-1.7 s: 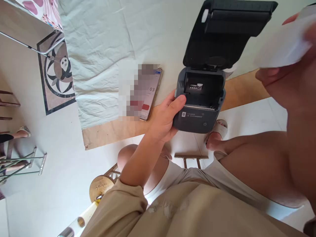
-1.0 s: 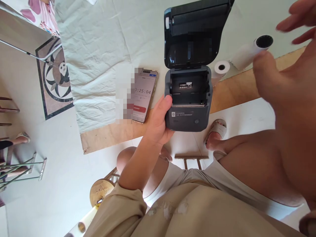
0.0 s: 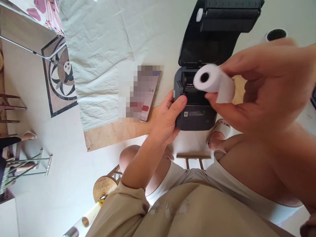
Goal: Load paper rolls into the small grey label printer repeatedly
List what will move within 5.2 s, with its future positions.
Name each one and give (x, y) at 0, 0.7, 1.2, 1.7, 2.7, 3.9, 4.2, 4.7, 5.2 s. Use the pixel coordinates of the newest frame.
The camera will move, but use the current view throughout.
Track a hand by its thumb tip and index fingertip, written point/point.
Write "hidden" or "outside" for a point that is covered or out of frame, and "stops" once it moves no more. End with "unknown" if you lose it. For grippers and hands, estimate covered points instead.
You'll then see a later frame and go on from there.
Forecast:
small grey label printer: (195, 100) (196, 100) (197, 97) (198, 97) (197, 99) (202, 101) (198, 100) (192, 95) (192, 96)
white paper roll with narrow core: (213, 80) (200, 91) (196, 100) (197, 120) (193, 123) (208, 104) (216, 94) (237, 67) (226, 75)
left hand: (187, 89)/(191, 91) (188, 91)/(189, 91) (196, 107)/(186, 94) (198, 110)/(186, 92) (168, 83)/(187, 90) (200, 100)/(197, 90) (192, 96)/(195, 90) (169, 88)/(183, 92) (171, 89)/(185, 93)
right hand: (205, 89)/(209, 79) (212, 91)/(206, 97) (218, 111)/(214, 102) (231, 74)/(219, 48) unknown

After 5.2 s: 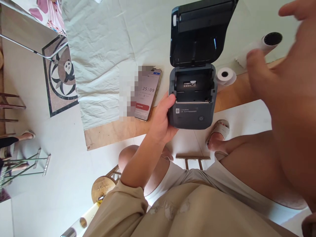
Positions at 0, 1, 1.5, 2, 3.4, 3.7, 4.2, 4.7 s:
small grey label printer: (192, 95) (196, 99) (196, 96) (203, 96) (197, 101) (197, 100) (196, 102) (198, 99)
white paper roll with wide black core: (264, 46) (215, 85) (197, 100) (205, 103) (192, 124) (191, 124) (189, 126) (203, 95)
left hand: (172, 89)/(186, 93) (186, 91)/(188, 90) (189, 95)/(187, 91) (198, 119)/(188, 92) (171, 87)/(181, 97) (170, 88)/(180, 101) (161, 85)/(172, 104) (183, 89)/(190, 87)
right hand: (245, 62)/(263, 23) (213, 93)/(212, 91) (200, 113)/(202, 116) (275, 58)/(273, 3) (199, 117)/(197, 76) (199, 121)/(198, 75) (200, 123)/(200, 78) (245, 67)/(235, 73)

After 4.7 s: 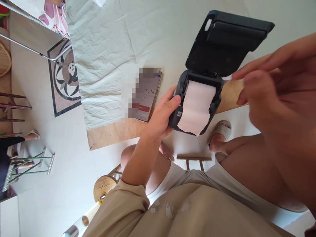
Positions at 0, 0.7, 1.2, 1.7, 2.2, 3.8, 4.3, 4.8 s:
small grey label printer: (197, 101) (196, 99) (191, 96) (190, 96) (191, 96) (191, 96) (189, 96) (193, 97)
white paper roll with narrow core: (224, 78) (224, 78) (224, 78) (224, 78) (231, 75) hidden (190, 96) (194, 101)
white paper roll with wide black core: (199, 99) (208, 100) (255, 67) (290, 42) stops
left hand: (182, 92)/(190, 89) (187, 94)/(190, 85) (167, 88)/(180, 91) (164, 85)/(178, 91) (165, 86)/(178, 91) (186, 95)/(181, 84) (179, 94)/(180, 85) (194, 114)/(181, 86)
right hand: (242, 71)/(233, 76) (211, 105)/(214, 89) unknown

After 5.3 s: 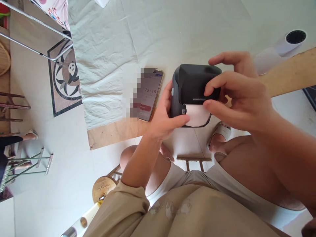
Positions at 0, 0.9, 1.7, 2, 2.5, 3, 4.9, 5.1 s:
small grey label printer: (196, 94) (196, 97) (196, 98) (200, 101) (201, 102) (192, 95) stops
white paper roll with narrow core: (197, 115) (195, 119) (190, 120) (205, 101) (205, 104) (260, 63) (228, 77) (228, 77)
white paper roll with wide black core: (289, 43) (289, 43) (289, 43) (289, 43) (289, 43) (289, 43) (265, 55) (218, 83)
left hand: (191, 117)/(179, 80) (169, 85)/(187, 90) (164, 83)/(185, 95) (194, 98)/(195, 91) (196, 107)/(197, 90) (179, 89)/(185, 91) (187, 91)/(187, 87) (189, 92)/(188, 87)
right hand: (202, 101)/(204, 99) (197, 107)/(200, 68) (195, 114)/(204, 66) (259, 50)/(259, 59) (204, 102)/(209, 97) (233, 64)/(234, 64) (238, 83)/(247, 40) (216, 94)/(206, 74)

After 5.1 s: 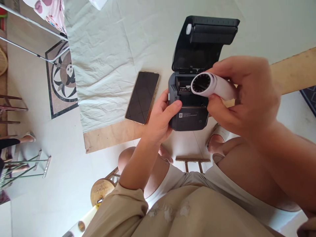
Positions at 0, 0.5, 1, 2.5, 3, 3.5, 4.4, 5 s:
white paper roll with wide black core: (213, 86) (201, 88) (196, 90) (191, 105) (195, 104) (195, 106) (196, 126) (194, 127)
left hand: (184, 96)/(183, 90) (184, 100)/(184, 90) (186, 99)/(186, 91) (190, 108)/(184, 92) (182, 97)/(185, 89) (191, 115)/(182, 89) (183, 110)/(185, 92) (189, 108)/(186, 90)
right hand: (212, 97)/(200, 78) (207, 90)/(198, 87) (205, 86)/(201, 87) (187, 127)/(191, 123) (198, 110)/(196, 115) (233, 86)/(253, 47) (199, 107)/(203, 86) (199, 109)/(204, 88)

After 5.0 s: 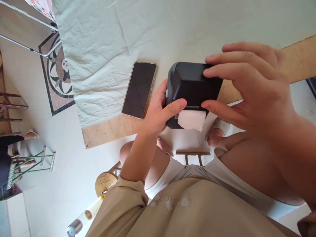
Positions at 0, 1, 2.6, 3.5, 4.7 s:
small grey label printer: (193, 94) (192, 94) (185, 90) stops
white paper roll with narrow core: (226, 67) (226, 67) (226, 67) (224, 60) (182, 99)
white paper roll with wide black core: (192, 120) (189, 117) hidden (281, 41) (281, 41)
left hand: (186, 100)/(184, 81) (154, 75)/(181, 88) (172, 79)/(180, 80) (173, 82)/(178, 80) (184, 95)/(173, 76)

